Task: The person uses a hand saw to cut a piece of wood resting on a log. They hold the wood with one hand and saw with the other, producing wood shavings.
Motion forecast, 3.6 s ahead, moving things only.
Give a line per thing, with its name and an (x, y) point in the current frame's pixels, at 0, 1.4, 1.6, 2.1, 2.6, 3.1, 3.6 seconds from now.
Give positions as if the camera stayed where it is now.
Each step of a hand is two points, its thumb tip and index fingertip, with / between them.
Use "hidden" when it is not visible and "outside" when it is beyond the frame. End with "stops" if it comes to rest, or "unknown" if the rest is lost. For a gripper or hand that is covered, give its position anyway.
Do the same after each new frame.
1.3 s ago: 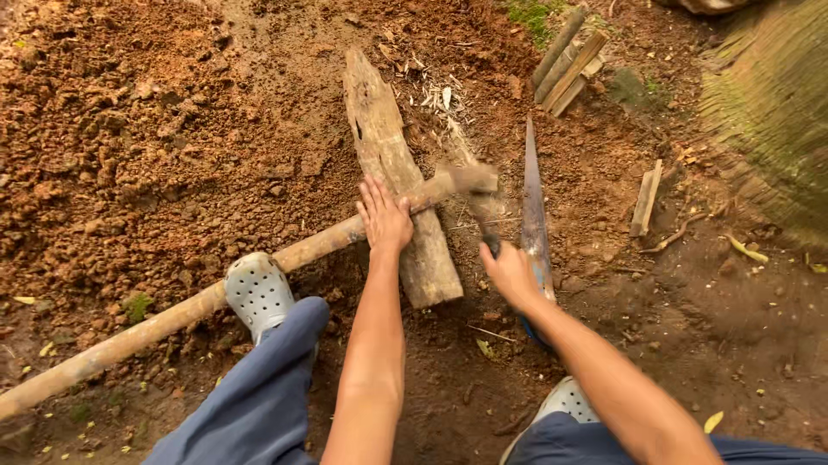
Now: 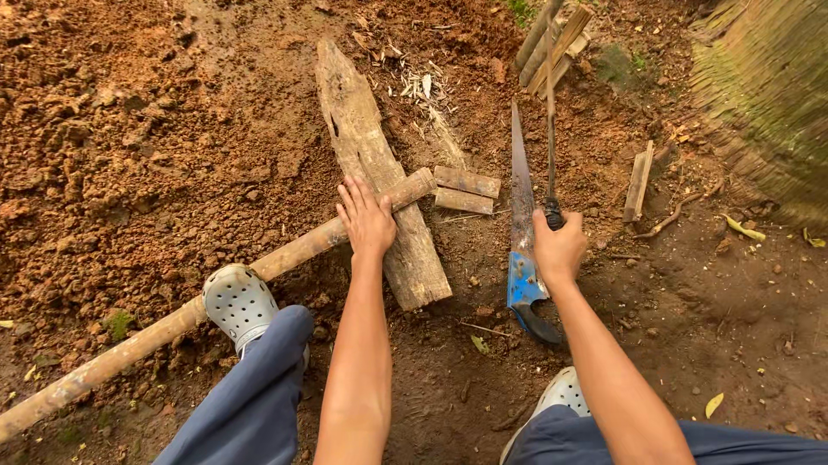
machete with black handle: (551, 145) (550, 197) stops
short split bamboo halves: (466, 190) (548, 250) (569, 267) (593, 268) (670, 292) (728, 342) (583, 202)
thin bamboo strips: (638, 183) (638, 183) (638, 193) (599, 227) (619, 227) (643, 260) (546, 161)
left hand: (383, 195)/(355, 176) (534, 228)/(537, 220) (553, 254)/(546, 226) (576, 245)/(573, 248) (636, 283)/(627, 248) (658, 308)/(661, 280) (570, 198)/(563, 175)
right hand: (537, 215)/(558, 221) (570, 226)/(562, 224) (603, 240)/(622, 222) (641, 240)/(631, 233) (668, 248)/(659, 240) (697, 259)/(682, 251) (612, 212)/(617, 204)

